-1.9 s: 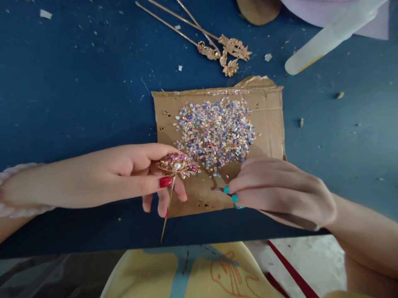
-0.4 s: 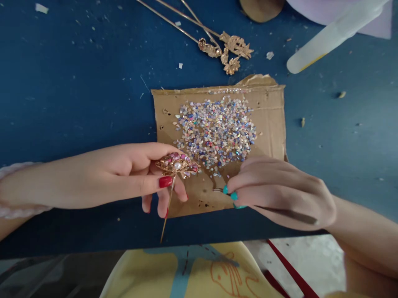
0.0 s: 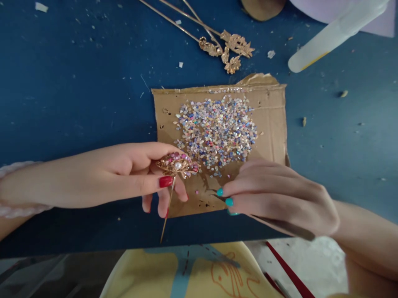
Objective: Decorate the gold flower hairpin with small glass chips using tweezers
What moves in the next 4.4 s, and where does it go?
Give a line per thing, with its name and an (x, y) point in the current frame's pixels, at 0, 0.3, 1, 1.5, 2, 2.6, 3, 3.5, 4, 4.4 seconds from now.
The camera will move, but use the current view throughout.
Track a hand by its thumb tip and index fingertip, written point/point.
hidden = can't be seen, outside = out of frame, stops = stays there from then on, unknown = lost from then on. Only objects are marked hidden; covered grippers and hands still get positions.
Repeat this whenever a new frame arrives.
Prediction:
metal tweezers: (260, 219) (245, 220) (246, 221) (247, 221) (244, 218) (244, 216) (244, 217) (270, 208) (259, 196) (255, 195)
left hand: (164, 179)/(194, 168) (168, 178)/(193, 173) (170, 179)/(191, 181) (171, 178)/(190, 179) (173, 177)/(191, 184) (171, 174)/(195, 161) (171, 173)/(195, 160) (176, 181)/(196, 171) (175, 179)/(191, 180) (174, 180)/(191, 180)
right hand: (240, 204)/(233, 208) (229, 205)/(223, 207) (228, 208)/(223, 210) (229, 209)/(222, 210) (227, 208)/(219, 211) (228, 206)/(220, 212) (228, 205)/(221, 210) (237, 196)/(231, 201) (229, 184)/(219, 193) (230, 181)/(215, 194)

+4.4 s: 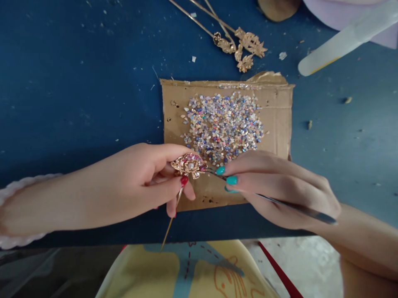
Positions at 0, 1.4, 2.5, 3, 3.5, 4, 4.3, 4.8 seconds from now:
gold flower hairpin with pink stones and pearl: (188, 168) (190, 170) (190, 170) (189, 170) (189, 171) (188, 168) (188, 168) (180, 160)
metal tweezers: (269, 198) hidden (269, 203) (272, 202) (275, 203) (286, 177) (294, 153) (303, 85)
left hand: (182, 180)/(199, 180) (180, 184)/(195, 187) (181, 184)/(198, 191) (179, 184)/(201, 190) (179, 184)/(199, 185) (181, 191)/(196, 182) (182, 192)/(198, 176) (177, 184)/(188, 170)

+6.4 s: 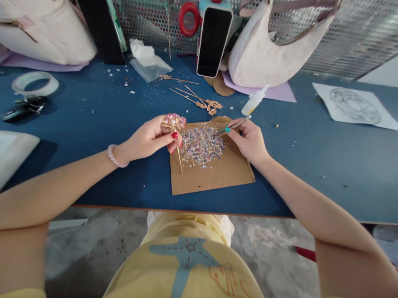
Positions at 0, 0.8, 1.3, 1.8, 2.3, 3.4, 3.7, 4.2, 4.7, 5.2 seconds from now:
gold flower hairpin with pink stones and pearl: (173, 125) (174, 126) (174, 128) (174, 128) (174, 130) (171, 135) stops
metal tweezers: (236, 125) (236, 127) (234, 133) (236, 136) (234, 131) (238, 135) stops
left hand: (178, 135)/(180, 130) (178, 136)/(182, 130) (178, 136)/(181, 133) (178, 136)/(182, 132) (178, 138)/(180, 136) (173, 143)/(176, 145) (172, 144)/(177, 147) (172, 146)/(182, 142) (172, 146)/(181, 143) (172, 146)/(179, 145)
right hand: (227, 129)/(228, 127) (227, 131)/(228, 130) (225, 136)/(225, 135) (226, 138)/(223, 138) (222, 133)/(222, 134) (230, 139)/(225, 138) stops

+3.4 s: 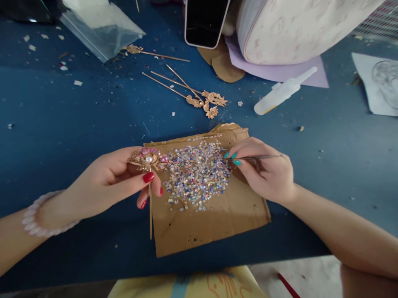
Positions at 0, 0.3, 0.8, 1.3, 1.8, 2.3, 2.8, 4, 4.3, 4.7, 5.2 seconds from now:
gold flower hairpin with pink stones and pearl: (149, 162) (150, 164) (151, 165) (152, 165) (151, 165) (152, 166) (151, 165) (155, 167) (158, 167) (163, 177) (165, 178)
metal tweezers: (251, 157) (251, 161) (252, 161) (252, 159) (252, 162) (252, 162) (254, 157) (273, 163) (273, 171) (224, 171) (222, 187)
left hand: (153, 173)/(156, 180) (152, 175)/(159, 185) (152, 176)/(166, 173) (153, 176)/(165, 177) (152, 177)/(162, 179) (153, 176)/(162, 178) (152, 176)/(164, 176) (154, 179)/(165, 178) (158, 180)/(166, 176) (162, 195)/(170, 187) (160, 201)/(173, 191)
right hand: (238, 158)/(232, 162) (237, 162)/(232, 164) (238, 162)/(234, 164) (236, 160)/(233, 163) (237, 161)/(232, 165) (236, 162)/(232, 165) (237, 159)/(233, 162) (246, 163)/(244, 169) (233, 171)/(232, 181) (193, 176)/(190, 184) (194, 189)/(191, 197)

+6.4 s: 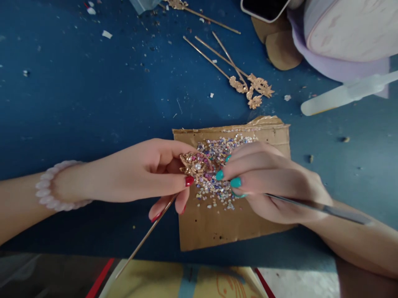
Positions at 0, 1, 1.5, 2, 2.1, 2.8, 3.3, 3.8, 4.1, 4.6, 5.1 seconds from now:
gold flower hairpin with pink stones and pearl: (197, 168) (196, 167) (197, 160) (198, 160) (199, 160) (198, 160) (198, 160) (193, 146) (193, 145) (194, 147) (194, 149)
metal tweezers: (286, 199) (294, 201) (270, 218) (250, 232) (249, 234) (247, 237) (245, 237) (262, 185) (272, 155) (263, 151) (265, 151)
left hand: (189, 193)/(207, 181) (189, 194)/(210, 181) (198, 181)/(214, 173) (200, 179)/(224, 167) (201, 184)/(224, 169) (199, 182)/(220, 171) (199, 183)/(221, 171) (196, 163)/(207, 155) (197, 162)/(210, 151) (199, 166)/(212, 157) (198, 168)/(213, 161)
right hand: (238, 188)/(230, 194) (246, 193)/(234, 194) unknown

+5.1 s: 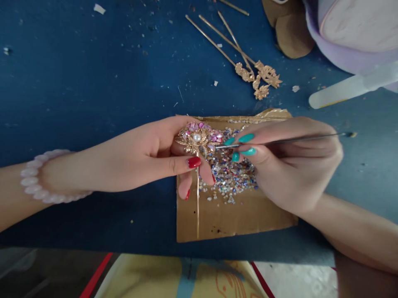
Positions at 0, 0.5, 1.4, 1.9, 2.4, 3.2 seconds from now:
gold flower hairpin with pink stones and pearl: (197, 140) (197, 141) (192, 148) (192, 149) (198, 158) (203, 163)
metal tweezers: (277, 141) (277, 139) (257, 197) (250, 195) (249, 213) (240, 215)
left hand: (201, 160)/(216, 153) (201, 159)/(216, 154) (196, 168)/(210, 161) (196, 167)/(209, 166) (197, 175)/(216, 170) (202, 179)/(216, 178)
right hand: (233, 143)/(238, 148) (234, 142)/(240, 147) (224, 162)/(218, 170) (220, 161)/(217, 172) (220, 178)/(217, 174) (213, 180)/(216, 179)

